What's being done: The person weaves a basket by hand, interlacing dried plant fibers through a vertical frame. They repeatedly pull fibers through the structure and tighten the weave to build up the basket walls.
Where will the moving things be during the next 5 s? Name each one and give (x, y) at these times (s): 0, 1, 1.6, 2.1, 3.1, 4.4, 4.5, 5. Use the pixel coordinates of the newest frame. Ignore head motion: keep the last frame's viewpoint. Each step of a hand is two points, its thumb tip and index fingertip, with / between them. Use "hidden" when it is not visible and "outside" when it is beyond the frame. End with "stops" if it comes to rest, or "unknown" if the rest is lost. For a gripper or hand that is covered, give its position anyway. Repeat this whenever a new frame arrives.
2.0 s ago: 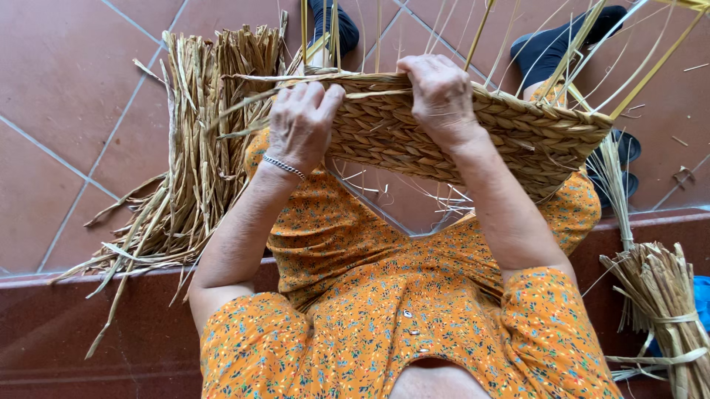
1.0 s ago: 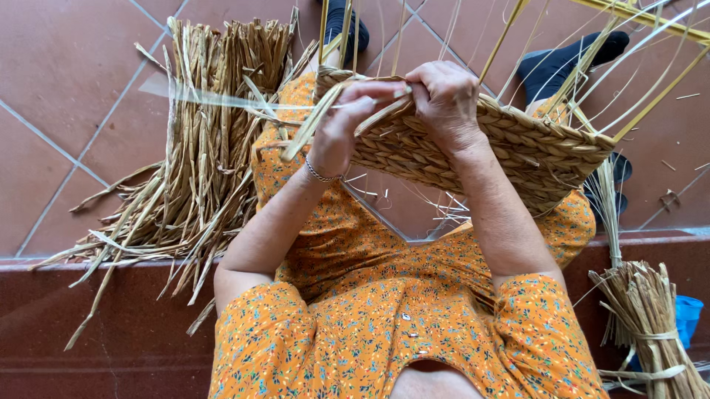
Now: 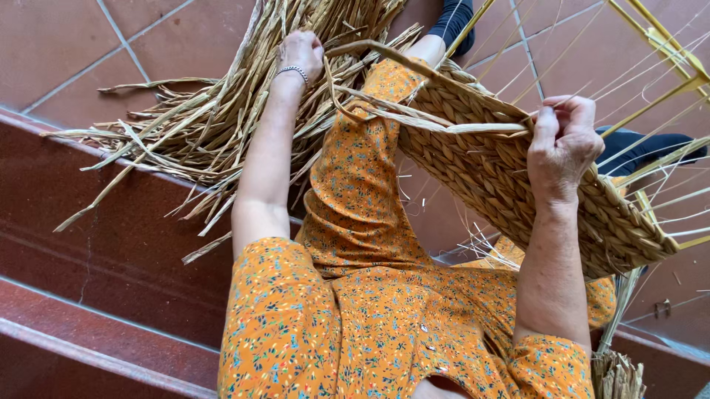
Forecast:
woven basket on a yellow frame: (521, 172) (523, 165) (539, 182) (554, 211) (547, 191) (547, 185) (548, 184) (550, 190)
dried plant fiber strand: hidden (273, 11) outside (466, 149) (467, 128) (473, 116) (469, 120) hidden
left hand: (325, 43)/(323, 45) (293, 10)/(294, 12) (328, 28)/(324, 27) (443, 157)/(443, 153) outside (494, 120)/(510, 106) (464, 141)/(468, 112) (501, 66)/(515, 49)
right hand: (552, 110)/(551, 107) (551, 111)/(548, 111) (526, 121)/(534, 108) (497, 159)/(502, 135) (541, 123)/(559, 103) (545, 100)/(577, 80) (543, 99)/(570, 86) (527, 109)/(534, 99)

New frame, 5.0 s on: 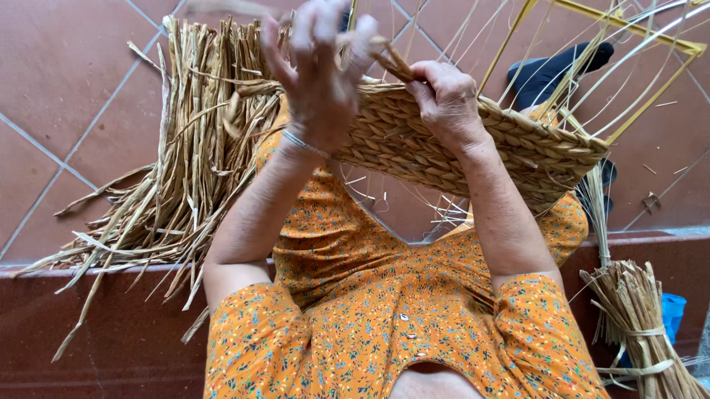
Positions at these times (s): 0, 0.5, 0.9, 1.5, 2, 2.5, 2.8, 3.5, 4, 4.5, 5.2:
left hand: (354, 57)/(354, 39) (394, 44)/(389, 48) (377, 105)/(371, 72) (333, 107)/(337, 101) (352, 79)/(356, 60) (366, 10)/(371, 9) (326, 76)/(351, 90) (323, 83)/(316, 84) (332, 104)/(329, 94) (345, 75)/(349, 65) (354, 82)/(352, 64)
right hand: (411, 80)/(412, 70) (417, 78)/(416, 69) (401, 81)/(395, 80) (388, 66)/(384, 64) (391, 72)/(393, 67) (398, 67)/(396, 64) (391, 62)/(399, 49) (389, 58)/(390, 72) (379, 50)/(374, 44) (376, 71)/(381, 62) (367, 66)/(367, 66)

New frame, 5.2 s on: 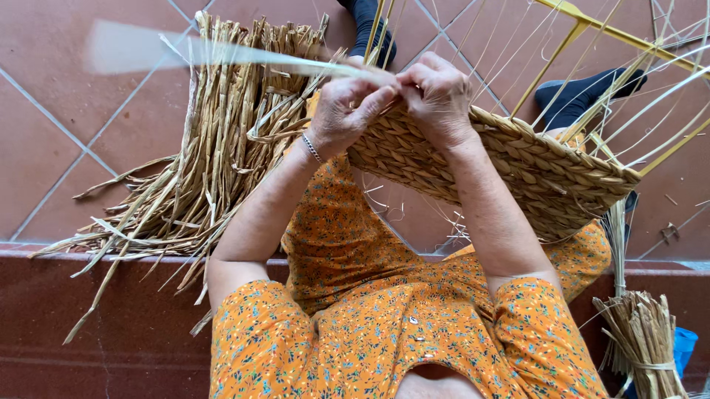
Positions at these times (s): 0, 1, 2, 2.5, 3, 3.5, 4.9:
left hand: (390, 97)/(389, 78) (348, 60)/(336, 54) (319, 53)/(333, 68) (360, 76)/(359, 23) (347, 81)/(330, 86) (330, 43)/(333, 28) (330, 35)/(335, 37)
right hand: (402, 80)/(402, 80) (388, 97)/(386, 75) (395, 68)/(399, 46) (384, 65)/(389, 69) (391, 55)/(399, 46) (366, 67)/(367, 59) (396, 63)/(390, 57)

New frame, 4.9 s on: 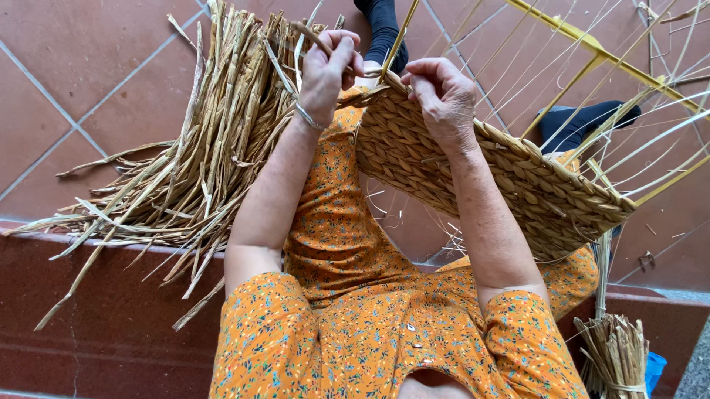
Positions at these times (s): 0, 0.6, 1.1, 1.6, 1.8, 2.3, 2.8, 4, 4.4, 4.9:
left hand: (351, 38)/(356, 40) (389, 141)/(385, 125) (371, 88)/(367, 80) (372, 53)/(371, 57) (392, 48)/(381, 28) (398, 55)/(404, 57) (402, 57)/(401, 46) (405, 65)/(409, 41) (400, 57)/(393, 45) (405, 66)/(408, 53)
right hand: (414, 73)/(409, 66) (395, 91)/(397, 97) (403, 92)/(411, 96) (403, 91)/(410, 96) (395, 98)/(407, 104) (419, 47)/(436, 34) (435, 87)/(423, 68) (502, 212)/(462, 203) (436, 98)/(436, 72) (417, 77)/(411, 65)

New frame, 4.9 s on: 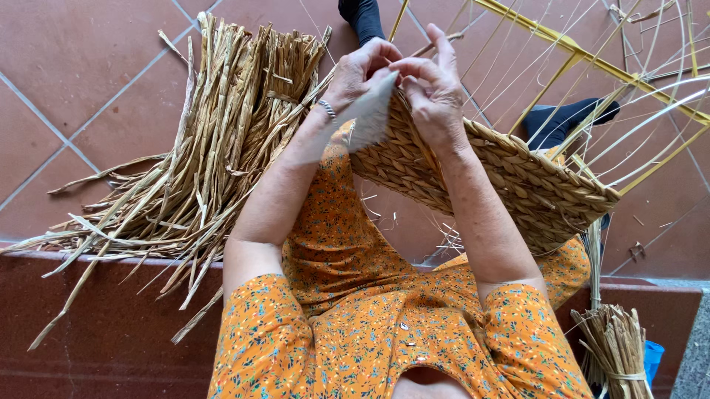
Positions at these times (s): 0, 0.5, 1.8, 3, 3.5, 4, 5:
woven basket on a yellow frame: (479, 166) (479, 166) (475, 160) (496, 186) (478, 187) (479, 187) (497, 197)
dried plant fiber strand: hidden hidden hidden hidden hidden (232, 116) (584, 229)
left hand: (392, 69)/(394, 57) (384, 64)/(384, 58) (369, 59)/(368, 50) (385, 98)/(380, 104) (246, 83)/(244, 89) (240, 104)/(239, 105) (405, 115)/(408, 97)
right hand: (404, 78)/(398, 66) (405, 75)/(414, 58) (565, 163)/(566, 160) (625, 204)/(632, 194) (478, 141)/(481, 130) (479, 136)/(483, 130) (666, 150)/(672, 147)

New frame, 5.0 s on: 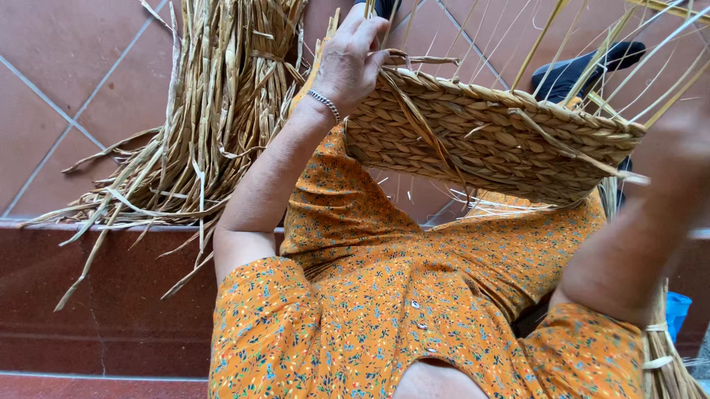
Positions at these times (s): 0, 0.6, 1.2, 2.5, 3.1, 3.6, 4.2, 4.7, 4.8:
dried plant fiber strand: (575, 152) (566, 141) (563, 139) (496, 129) (531, 151) (557, 154) (562, 73) (575, 151) (584, 141)
left hand: (384, 52)/(382, 30) (368, 80)/(362, 77) (380, 45)/(390, 26) (372, 26)/(382, 31) (391, 72)/(385, 68) (396, 38)/(407, 6) (413, 86)/(420, 64) (428, 67)/(440, 37) (418, 71)/(440, 29)
right hand: (669, 41)/(678, 37) (389, 64)/(399, 64) (393, 114)/(416, 102) (497, 86)/(504, 75) (414, 53)/(439, 56) (437, 91)/(454, 81) (430, 62)/(434, 56) (462, 72)/(460, 59) (460, 70)/(464, 63)

